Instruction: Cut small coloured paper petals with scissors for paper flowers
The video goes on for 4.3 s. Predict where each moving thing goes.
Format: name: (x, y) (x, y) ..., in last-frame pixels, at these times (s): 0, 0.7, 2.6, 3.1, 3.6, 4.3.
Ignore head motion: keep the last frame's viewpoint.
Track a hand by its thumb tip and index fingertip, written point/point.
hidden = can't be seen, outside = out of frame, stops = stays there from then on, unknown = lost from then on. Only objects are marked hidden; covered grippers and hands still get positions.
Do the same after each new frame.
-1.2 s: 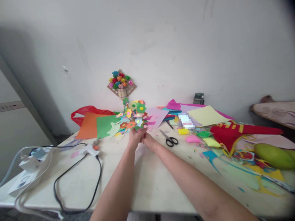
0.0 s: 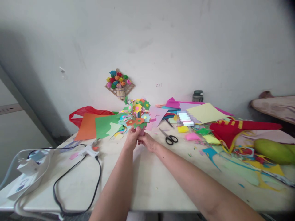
black-handled scissors: (170, 138) (170, 138) (175, 136) (165, 137) (165, 137) (166, 143)
right hand: (136, 137)/(137, 137) (136, 137)/(138, 137) (165, 126)/(166, 124) (166, 122)/(166, 119) (185, 119)/(195, 117) (163, 137)/(163, 131)

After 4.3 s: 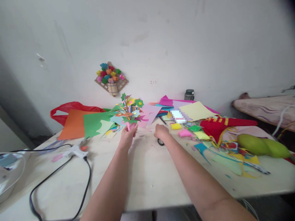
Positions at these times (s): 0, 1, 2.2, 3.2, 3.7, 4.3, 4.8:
colourful paper flower bouquet: (130, 110) (126, 112) (118, 112) (107, 109) (101, 111) (101, 122) (106, 112)
black-handled scissors: (160, 141) (156, 123) stops
right hand: (157, 135)/(157, 129) (153, 133)/(157, 128) (123, 140)/(123, 135) (110, 138)/(109, 138) (107, 139)/(105, 141) (117, 137)/(114, 133) (109, 136)/(110, 139)

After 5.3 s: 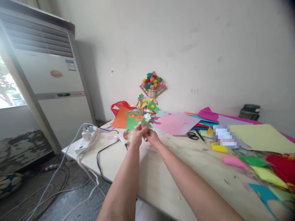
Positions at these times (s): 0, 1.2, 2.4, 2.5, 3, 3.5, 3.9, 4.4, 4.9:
colourful paper flower bouquet: (146, 112) (155, 118) (161, 114) (161, 114) (158, 117) (155, 114) (154, 112) (154, 113) (160, 112)
right hand: (143, 133)/(143, 134) (160, 130)/(159, 132) (157, 131)/(158, 131) (159, 131)/(159, 131) (164, 131)/(163, 131) (164, 126)/(165, 126) (159, 128)/(160, 127) (161, 127)/(161, 128) (164, 127)/(165, 128)

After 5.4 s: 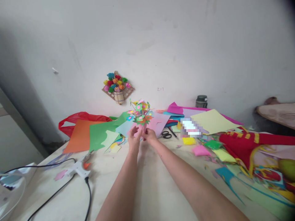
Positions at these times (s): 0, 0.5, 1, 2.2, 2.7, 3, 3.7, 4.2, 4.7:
colourful paper flower bouquet: (141, 114) (139, 112) (140, 114) (150, 106) (151, 108) (153, 110) (151, 112) stops
left hand: (141, 129)/(136, 126) (137, 128)/(139, 130) (136, 131)/(133, 129) (146, 132)/(143, 129) (145, 128)/(141, 123) (145, 129)/(141, 125) (146, 129)/(142, 125) (144, 127)/(146, 131) (134, 140)/(133, 138)
right hand: (139, 132)/(142, 134) (146, 125)/(149, 124) (148, 124)/(150, 123) (161, 111)/(163, 111) (163, 113)/(163, 111) (163, 113)/(163, 112) (162, 114)/(161, 112) (159, 112)/(160, 115) (143, 139)/(141, 137)

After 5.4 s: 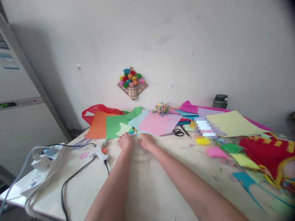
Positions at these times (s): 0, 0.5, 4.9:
bunch of small coloured paper scraps: (131, 132) (132, 132) (135, 140)
left hand: (131, 136)/(127, 134) (130, 136)/(127, 130) (121, 131)/(120, 127)
right hand: (140, 140)/(140, 136) (138, 135)/(136, 131) unknown

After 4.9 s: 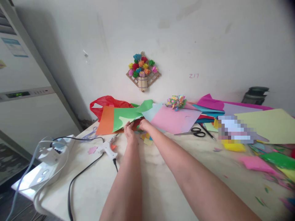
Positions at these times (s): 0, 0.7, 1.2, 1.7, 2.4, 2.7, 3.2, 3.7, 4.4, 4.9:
bunch of small coloured paper scraps: (147, 137) (147, 137) (147, 137) (149, 137) (149, 136) (152, 136) (152, 135) (148, 125) (143, 123) (142, 123)
left hand: (130, 125)/(129, 122) (128, 125)/(127, 122) (141, 122)/(136, 121) (139, 121)/(142, 123) unknown

